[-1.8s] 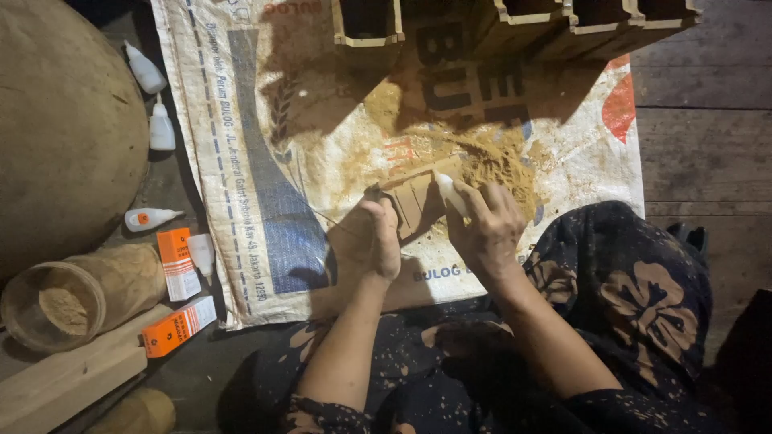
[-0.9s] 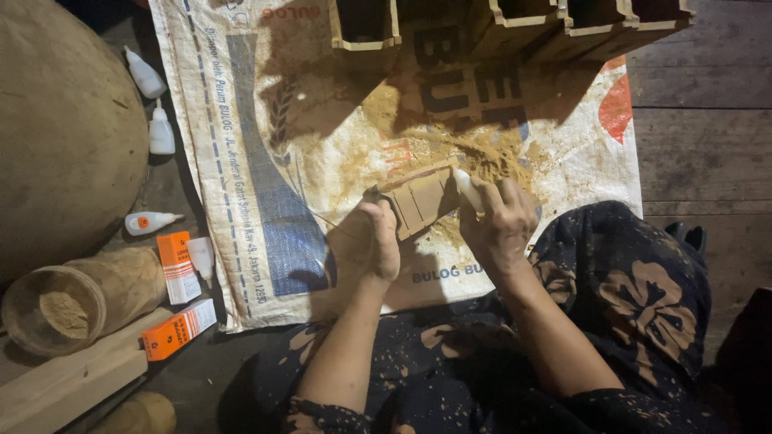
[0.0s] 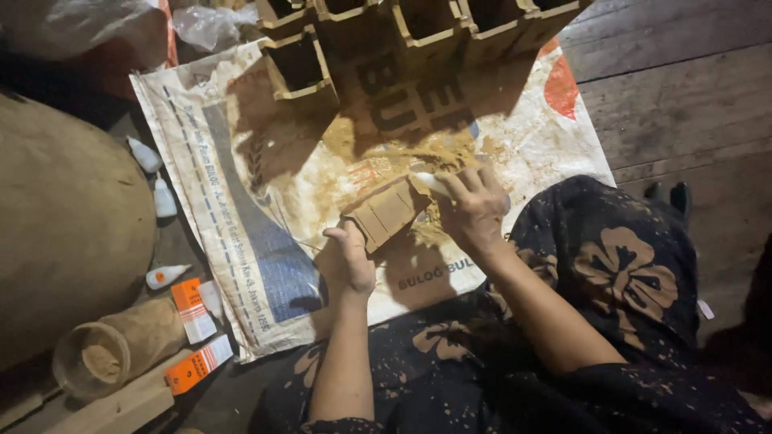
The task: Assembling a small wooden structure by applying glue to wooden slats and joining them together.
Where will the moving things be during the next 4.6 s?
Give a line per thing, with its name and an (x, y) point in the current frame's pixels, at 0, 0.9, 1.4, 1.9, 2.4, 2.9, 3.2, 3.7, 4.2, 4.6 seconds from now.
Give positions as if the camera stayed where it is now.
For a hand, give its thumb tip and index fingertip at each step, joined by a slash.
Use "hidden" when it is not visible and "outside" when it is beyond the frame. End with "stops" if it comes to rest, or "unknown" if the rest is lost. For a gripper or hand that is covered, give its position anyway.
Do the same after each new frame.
small grooved wooden box: (386, 211) (384, 208) (382, 237) (348, 250) (403, 272) (409, 276) (410, 269) (404, 259) (409, 252) (395, 253)
white plastic glue bottle: (435, 184) (508, 142) (516, 136) stops
left hand: (331, 232)/(361, 238) (389, 255)/(344, 235) (388, 268)/(374, 273) (368, 274)/(352, 275) (376, 280)/(383, 297) (380, 280)/(384, 292) (371, 285)/(382, 294) (407, 295)/(394, 295) (399, 287)/(390, 288) (389, 272)/(377, 291)
right hand: (443, 190)/(438, 182) (504, 152)/(520, 140) (545, 170)/(571, 141) (535, 203)/(548, 182) (458, 267)/(454, 241) (446, 293)/(447, 268) (447, 268)/(455, 262) (451, 268)/(456, 262) (453, 265)/(455, 257) (468, 229)/(466, 213)

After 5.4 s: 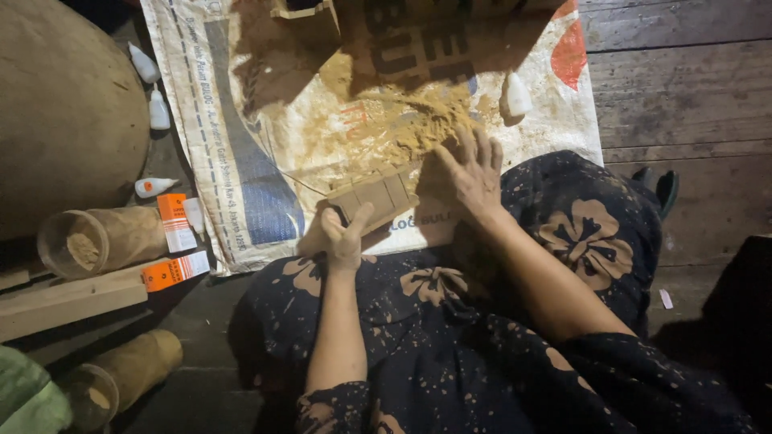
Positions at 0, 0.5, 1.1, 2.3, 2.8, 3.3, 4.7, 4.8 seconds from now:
small grooved wooden box: (372, 199) (383, 199) stops
left hand: (370, 206)/(330, 207) (378, 216)/(362, 212) (381, 219)/(365, 212) (384, 213)/(368, 198) (387, 209)/(369, 202) (392, 210)/(368, 209) (386, 218)/(364, 194) (386, 216)/(366, 196)
right hand: (447, 162)/(439, 147) (436, 177)/(437, 170) (418, 189)/(422, 176) (406, 210)/(415, 174) (435, 169)/(436, 161) (446, 166)/(452, 173) (384, 219)/(387, 186) (391, 213)/(389, 191)

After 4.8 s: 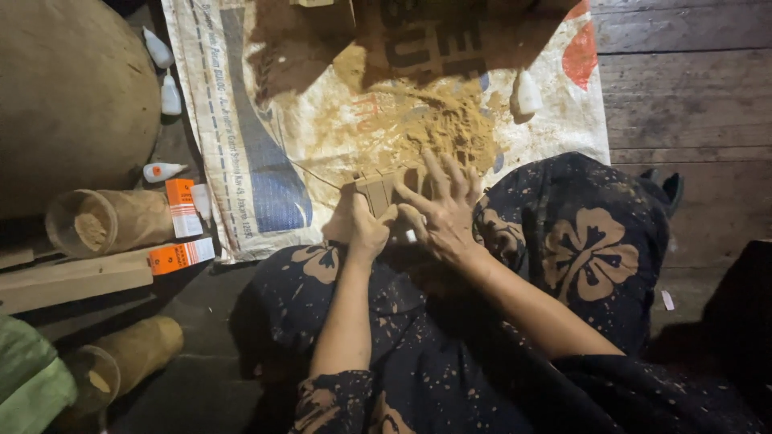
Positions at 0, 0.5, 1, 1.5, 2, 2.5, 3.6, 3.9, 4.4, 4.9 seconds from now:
right hand: (400, 204)/(399, 183) (400, 199)/(404, 174) (421, 192)/(431, 181) (399, 199)/(404, 173) (398, 215)/(396, 189) (391, 205)/(394, 176) (444, 157)/(448, 168) (392, 166)/(405, 180) (374, 205)/(375, 176) (370, 210)/(369, 190)

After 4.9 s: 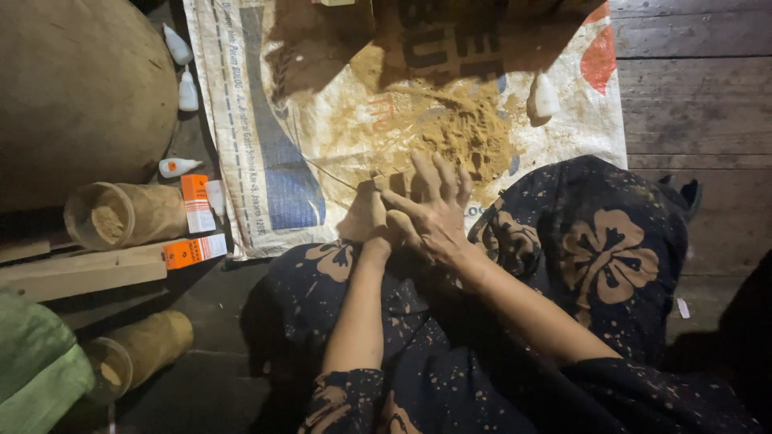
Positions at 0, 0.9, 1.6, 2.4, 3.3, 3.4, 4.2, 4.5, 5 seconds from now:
small grooved wooden box: (398, 187) (413, 190) (396, 193) (394, 186) (398, 189) (393, 194) (412, 191) stops
left hand: (416, 219)/(391, 199) (426, 211)/(395, 196) (413, 208)/(394, 195) (411, 212)/(397, 191) (399, 221)/(394, 198) (399, 220)/(404, 194) (426, 212)/(399, 203) (428, 212)/(399, 202) (419, 217)/(396, 200)
right hand: (388, 211)/(386, 190) (480, 164)/(487, 161) (392, 181)/(399, 174) (382, 214)/(377, 180) (412, 163)/(404, 159) (396, 184)/(389, 170) (442, 163)/(445, 155) (439, 180)/(448, 152) (444, 193)/(446, 160)

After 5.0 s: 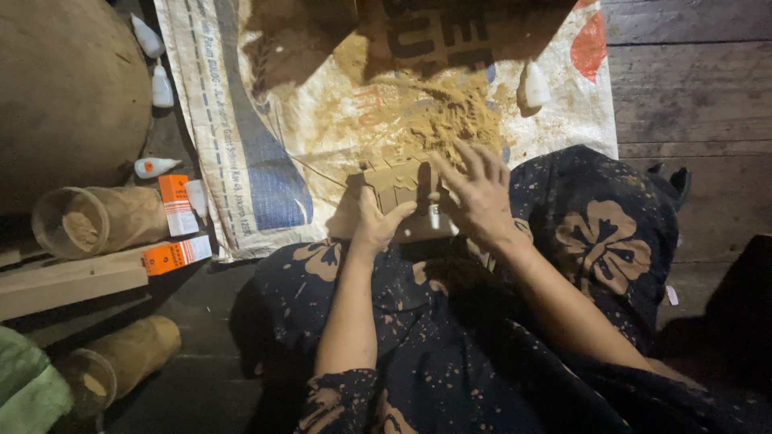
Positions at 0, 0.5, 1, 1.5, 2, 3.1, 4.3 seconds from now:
left hand: (407, 213)/(383, 196) (407, 208)/(385, 190) (403, 211)/(387, 189) (405, 210)/(385, 185) (402, 204)/(383, 195) (412, 208)/(385, 201) (390, 220)/(384, 189)
right hand: (432, 188)/(432, 154) (414, 200)/(415, 185) (398, 207)/(395, 179) (402, 206)/(398, 185) (395, 197)/(394, 169) (453, 154)/(454, 154) (384, 175)/(385, 167)

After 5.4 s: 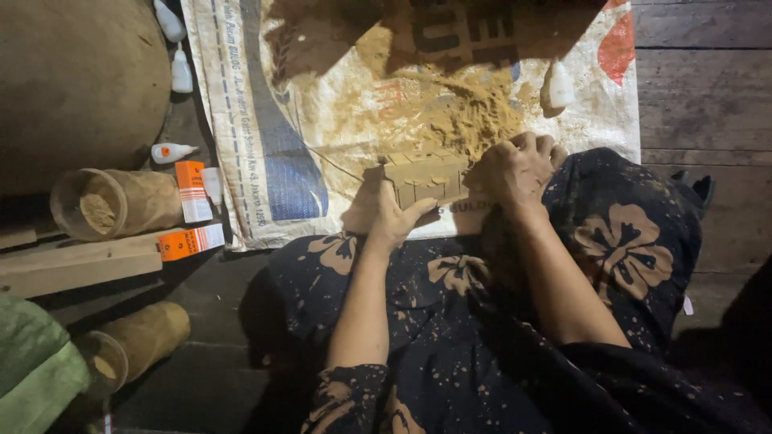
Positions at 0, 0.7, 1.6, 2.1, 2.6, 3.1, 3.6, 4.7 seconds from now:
small grooved wooden box: (423, 178) (417, 178) (412, 177) (419, 184) (431, 193) (439, 188) stops
white plastic glue bottle: (560, 87) (560, 87) (560, 87) (560, 87) (561, 91) (500, 162) (431, 199) (425, 200)
left hand: (430, 203)/(403, 195) (415, 208)/(405, 188) (420, 205)/(404, 190) (433, 203)/(402, 189) (426, 207)/(408, 199) (396, 195)/(412, 191) (392, 188)/(441, 178) (388, 198)/(424, 178)
right hand: (494, 152)/(501, 152) (424, 188)/(421, 183) (415, 196)/(410, 186) (548, 115)/(570, 101) (548, 106)/(567, 100) (481, 182)/(494, 161) (445, 206)/(441, 196) (437, 210)/(437, 204)

